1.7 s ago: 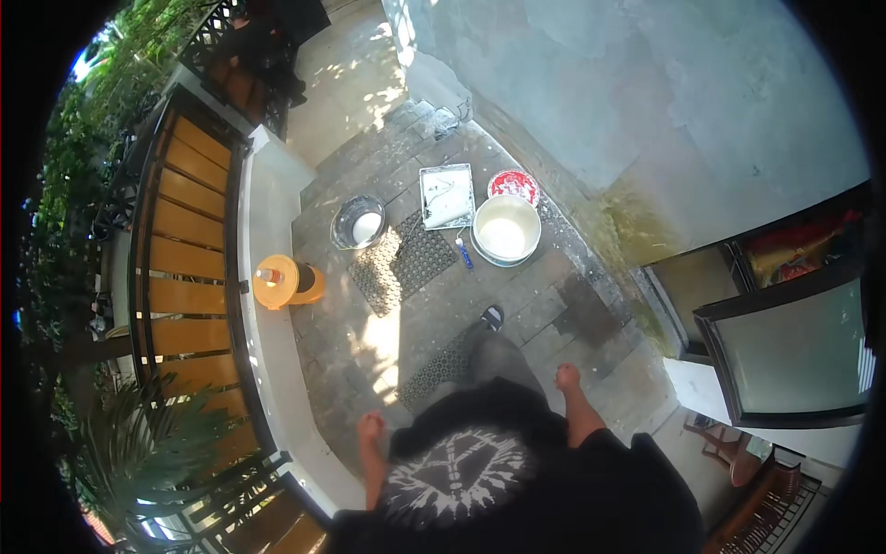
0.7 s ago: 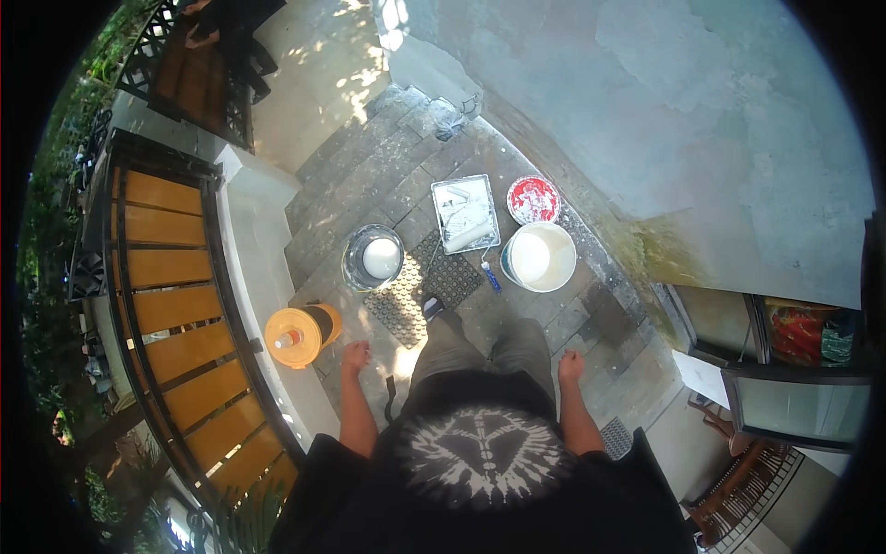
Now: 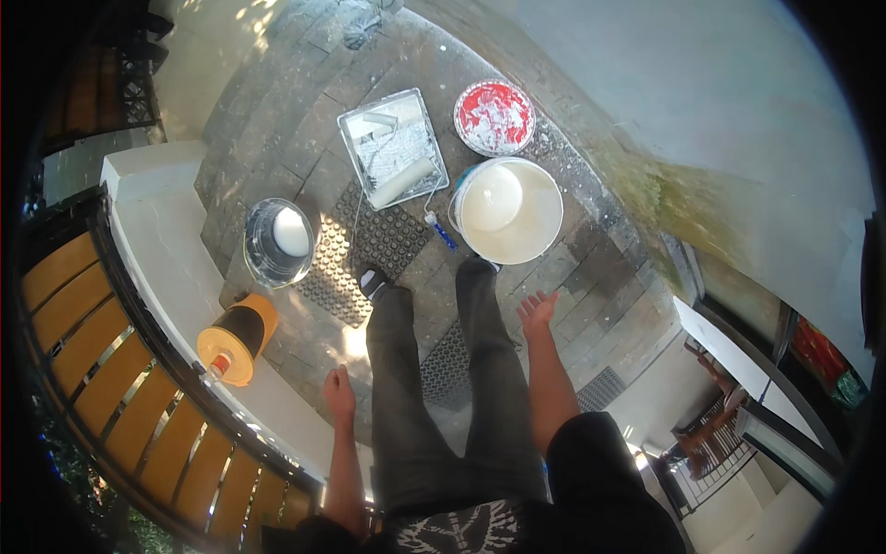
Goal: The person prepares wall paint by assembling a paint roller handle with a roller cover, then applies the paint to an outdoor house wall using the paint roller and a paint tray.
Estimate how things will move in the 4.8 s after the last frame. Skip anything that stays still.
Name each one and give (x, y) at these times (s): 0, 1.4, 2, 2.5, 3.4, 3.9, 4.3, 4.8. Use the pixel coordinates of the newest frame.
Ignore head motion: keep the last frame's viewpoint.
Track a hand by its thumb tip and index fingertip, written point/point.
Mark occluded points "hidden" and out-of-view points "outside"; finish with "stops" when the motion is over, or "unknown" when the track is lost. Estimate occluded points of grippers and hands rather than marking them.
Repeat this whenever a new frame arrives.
blue and white paint bucket: (507, 211) (520, 201) (525, 214) (480, 189) (458, 173) (381, 135) (358, 136) (373, 130)
left hand: (340, 368)/(342, 381) (392, 375)/(393, 392) (403, 368)/(403, 382) (403, 368)/(403, 383) (397, 363)/(399, 376) (330, 287)/(342, 282) (300, 200)/(307, 173) (292, 186)/(311, 161)
right hand: (557, 292)/(538, 292) (558, 218)/(563, 211) (591, 242)/(612, 217) (545, 219)/(567, 180) (521, 179)/(533, 131) (447, 150)/(431, 97) (369, 115)/(333, 69) (372, 148)/(335, 100)

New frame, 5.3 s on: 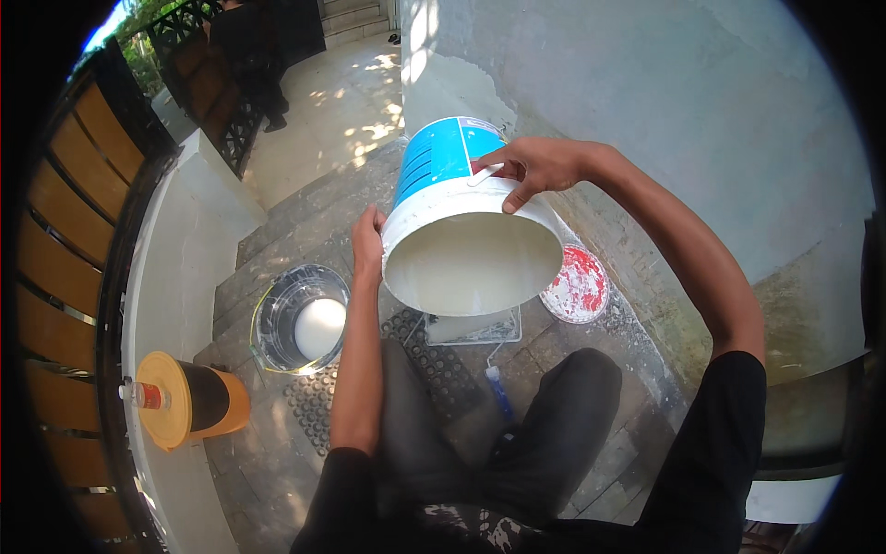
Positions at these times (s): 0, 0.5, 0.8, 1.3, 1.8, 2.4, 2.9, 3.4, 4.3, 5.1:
blue and white paint bucket: (468, 219) (492, 94) (489, 90) (481, 142) (469, 167) (450, 176) (446, 179) (435, 173) (477, 193) (481, 183)
small paint roller with long metal shaft and black grip: (419, 324) (419, 324) (419, 324) (419, 324) (419, 324) (486, 312) (523, 333) (554, 357) (517, 280) (519, 260)
left hand: (369, 206)/(382, 231) (358, 51)/(371, 90) (345, 59)/(370, 88) (358, 140)/(390, 151) (337, 182)/(369, 189) (337, 185)/(368, 192) (344, 187)/(370, 196) (348, 177)/(370, 187) (391, 181)/(413, 192) (389, 175)/(415, 184)
right hand: (511, 216)/(475, 164) (608, 81)/(608, 16) (527, 307)/(537, 304) (470, 379)/(485, 368) (380, 368)/(381, 374) (488, 367)/(490, 379) (543, 401)/(544, 421) (584, 470)/(588, 490) (541, 364)/(545, 363) (541, 320)/(546, 326)

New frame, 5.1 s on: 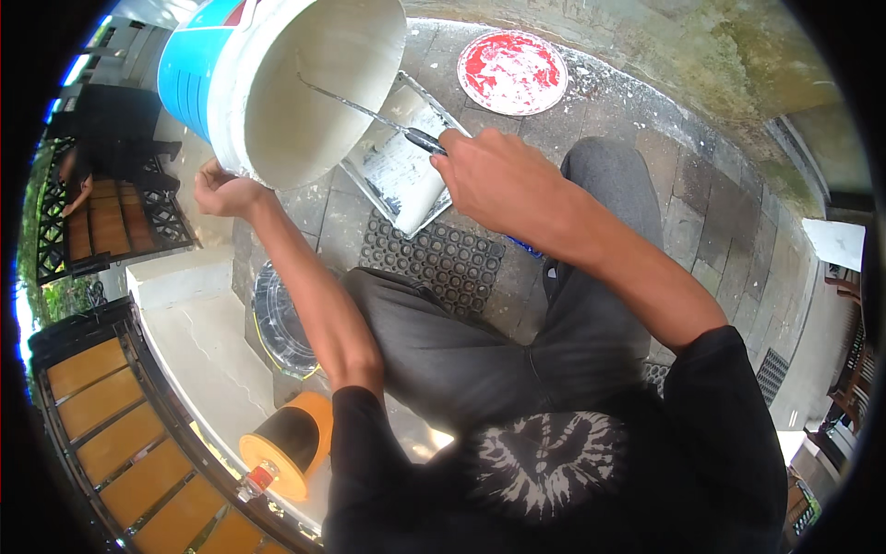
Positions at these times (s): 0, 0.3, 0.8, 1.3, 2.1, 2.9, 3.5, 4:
blue and white paint bucket: (281, 83) (270, 87) (257, 78) (265, 75) (227, 66) (216, 18) (222, 9) (208, 11)
small paint roller with long metal shaft and black grip: (371, 114) (382, 129) (334, 95) (361, 101) (355, 79) (327, 43) (300, 51) (325, 29)
left hand: (196, 179)/(225, 155) (192, 180)/(217, 156) (181, 183)/(206, 167) (195, 166)/(218, 151) (160, 180)/(184, 165) (119, 163)/(142, 133) (101, 147)/(126, 121) (93, 154)/(118, 128)
right hand: (443, 161)/(463, 159) (476, 193)/(493, 198) (418, 148)/(437, 150) (453, 155)/(470, 160) (477, 146)/(485, 143) (437, 105)/(453, 107) (423, 89)/(426, 114) (455, 90)/(467, 89)

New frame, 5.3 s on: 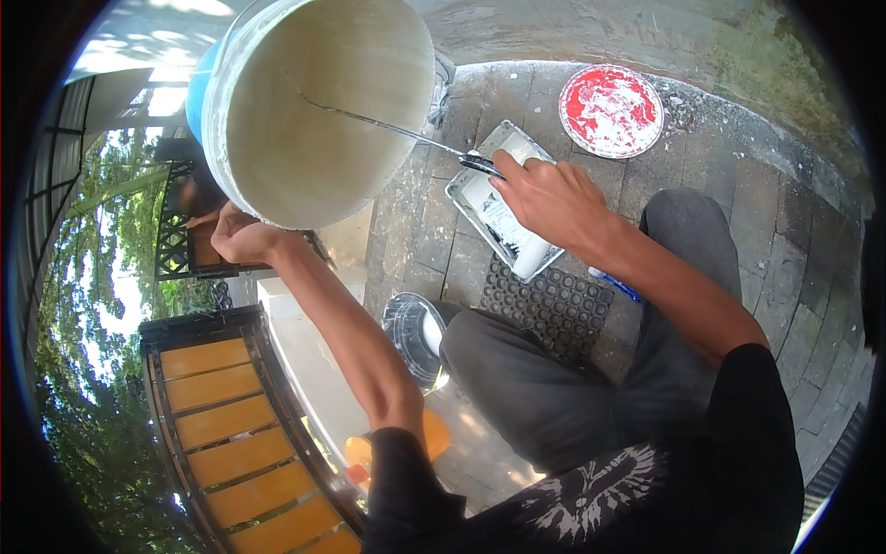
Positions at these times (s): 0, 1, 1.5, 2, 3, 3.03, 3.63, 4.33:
blue and white paint bucket: (310, 108) (307, 103) (305, 113) (334, 121) (237, 102) (238, 101) (249, 100) (295, 105)
small paint roller with long metal shaft and black grip: (390, 127) (394, 107) (396, 126) (451, 164) (360, 102) (371, 104) (355, 100) (458, 144)
left hand: (222, 223)/(239, 199) (219, 224)/(237, 192) (224, 217)/(246, 186) (272, 214)/(294, 195) (187, 241)/(203, 203) (190, 238)/(207, 201) (200, 225)/(222, 191) (247, 191)/(268, 175)
right hand: (501, 186)/(508, 167) (493, 172)/(503, 166) (492, 185)/(510, 177) (563, 226)/(578, 225) (485, 169)/(487, 138) (499, 176)/(501, 143) (481, 168)/(493, 149) (584, 208)/(594, 200)

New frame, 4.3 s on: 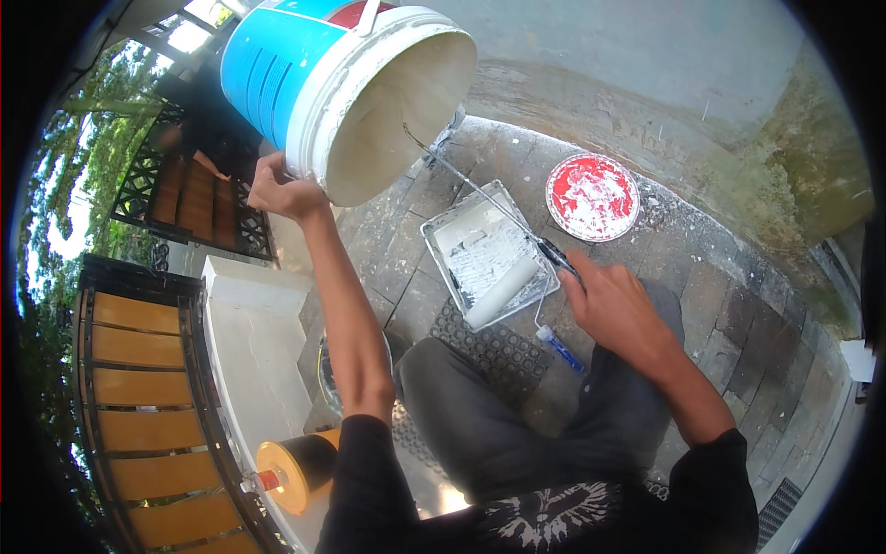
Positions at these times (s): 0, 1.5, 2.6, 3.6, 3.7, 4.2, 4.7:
blue and white paint bucket: (346, 97) (354, 85) (354, 100) (359, 110) (359, 110) (362, 79) (368, 73)
small paint roller with long metal shaft and black grip: (479, 191) (467, 146) (473, 159) (501, 165) (502, 166) (493, 154) (490, 153)
left hand: (269, 159)/(291, 152) (279, 159)/(303, 144) (326, 180)/(333, 164) (316, 202)/(338, 174) (316, 204)/(339, 175) (308, 200)/(340, 167) (306, 201)/(333, 163)
right hand: (568, 275)/(576, 270) (513, 215)/(514, 198) (512, 219)/(512, 200) (528, 218)/(527, 199) (530, 218)/(530, 198) (527, 212)/(530, 194) (524, 211)/(528, 192)

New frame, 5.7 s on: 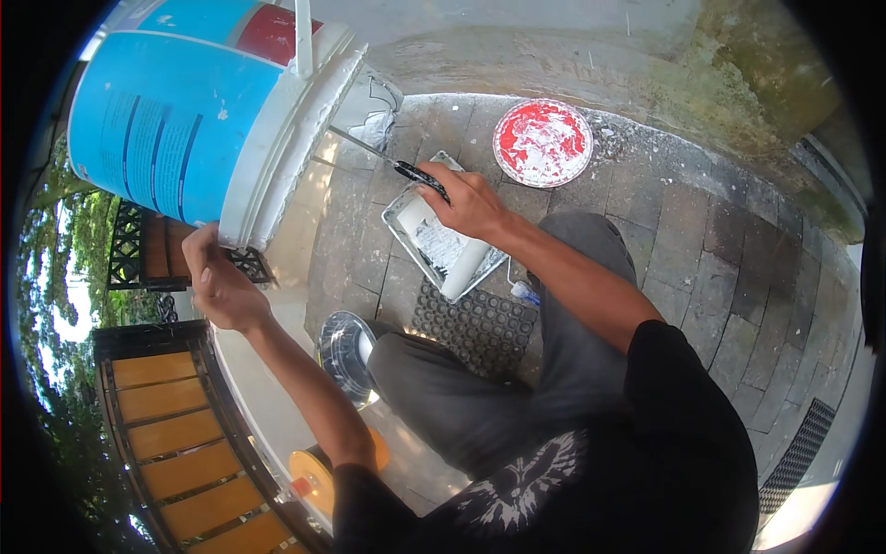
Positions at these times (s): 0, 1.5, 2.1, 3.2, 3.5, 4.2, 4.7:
blue and white paint bucket: (215, 114) (222, 134) (216, 129) (211, 153) (207, 151) (212, 148) (214, 129)
small paint roller with long metal shaft and black grip: (357, 143) (376, 142) (361, 136) (376, 139) (372, 140) (370, 141) (359, 136)

